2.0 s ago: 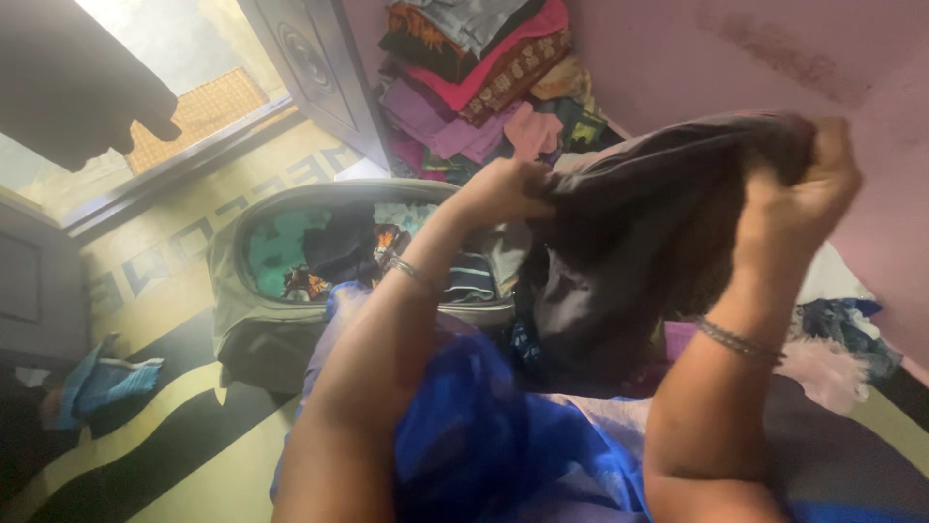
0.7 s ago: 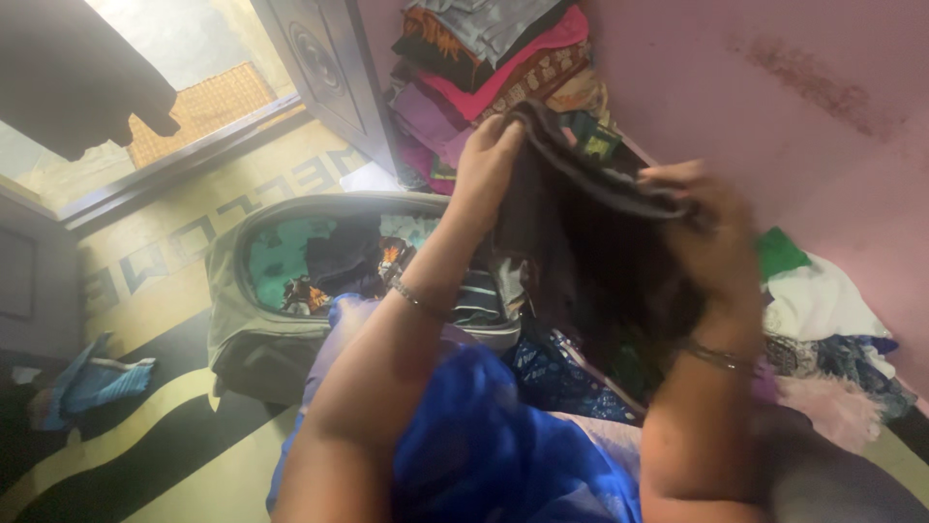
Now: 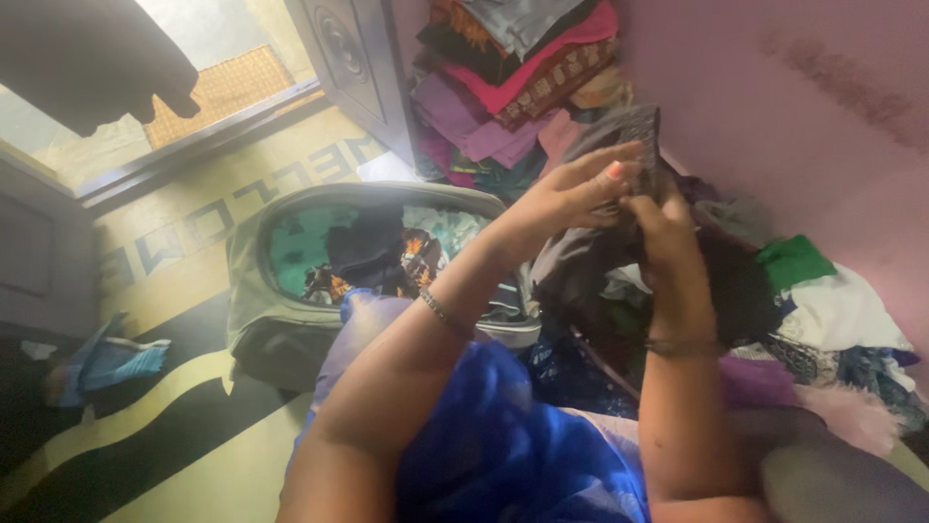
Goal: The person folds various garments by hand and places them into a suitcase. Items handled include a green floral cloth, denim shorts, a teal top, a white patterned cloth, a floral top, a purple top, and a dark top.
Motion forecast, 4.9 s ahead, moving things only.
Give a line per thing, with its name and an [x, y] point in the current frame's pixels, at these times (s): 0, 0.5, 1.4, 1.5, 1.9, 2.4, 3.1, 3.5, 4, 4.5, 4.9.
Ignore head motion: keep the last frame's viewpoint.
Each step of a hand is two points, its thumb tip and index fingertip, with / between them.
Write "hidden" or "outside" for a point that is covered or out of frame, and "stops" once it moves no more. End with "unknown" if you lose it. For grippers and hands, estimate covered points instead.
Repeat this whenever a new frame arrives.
dark gray shorts: [602, 211] [575, 137] [478, 167] [451, 208] [443, 237] [354, 230] [324, 262] [336, 260] [332, 263] [316, 259] [306, 242]
left hand: [611, 171]/[635, 150] [534, 281]/[534, 204] [433, 259]/[441, 233] [389, 256]/[399, 238] [398, 225]/[375, 219] [303, 220]/[305, 220] [337, 300]/[318, 257] [338, 265]/[323, 253] [329, 279]/[312, 272] [336, 311]/[317, 307] [324, 292]/[296, 280]
right hand: [631, 196]/[632, 158] [616, 122]/[621, 65] [560, 165]/[558, 152] [522, 201]/[528, 197] [505, 246]/[502, 239] [431, 239]/[430, 228] [368, 316]/[336, 278] [367, 298]/[353, 289] [349, 320]/[337, 277] [341, 336]/[322, 300] [408, 278]/[409, 239]

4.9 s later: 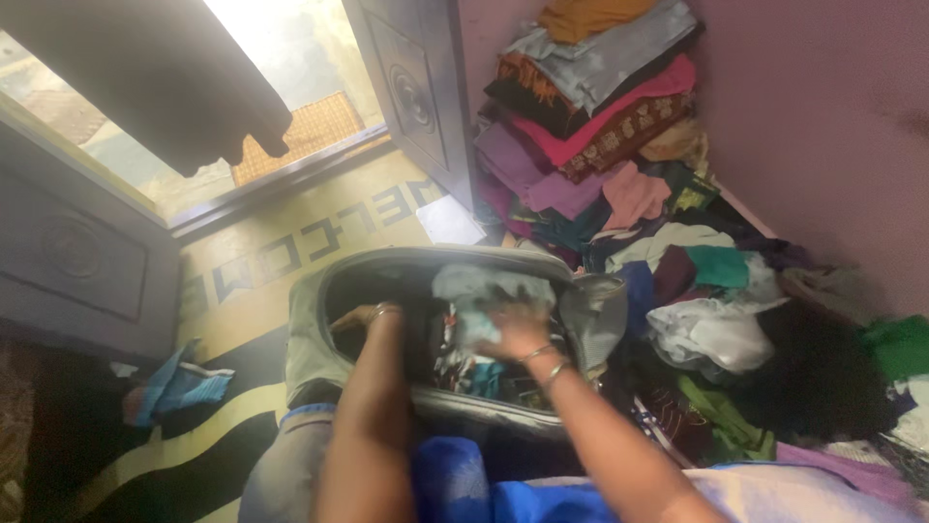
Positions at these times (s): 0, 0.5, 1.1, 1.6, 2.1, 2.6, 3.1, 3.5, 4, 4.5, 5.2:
black garment: [816, 370] [816, 370] [816, 370] [787, 366] [763, 352] [740, 290] [743, 294] [732, 281] [713, 343] [683, 354] [694, 329]
left hand: [391, 346]/[366, 329] [474, 366]/[453, 328] [582, 326]/[574, 324] [613, 334]/[611, 320] [623, 343]/[607, 346] [728, 340]/[725, 264] [709, 336]/[708, 274] [723, 281]/[696, 247] [795, 342]/[770, 294] [778, 368]/[772, 320] [776, 326]/[762, 285]
right hand: [476, 342]/[481, 300] [506, 364]/[506, 313] [678, 346]/[676, 339] [725, 368]/[769, 376] [734, 340]/[742, 334] [796, 312]/[784, 282] [817, 301]/[828, 270] outside outside [772, 389]/[781, 345] [876, 403]/outside

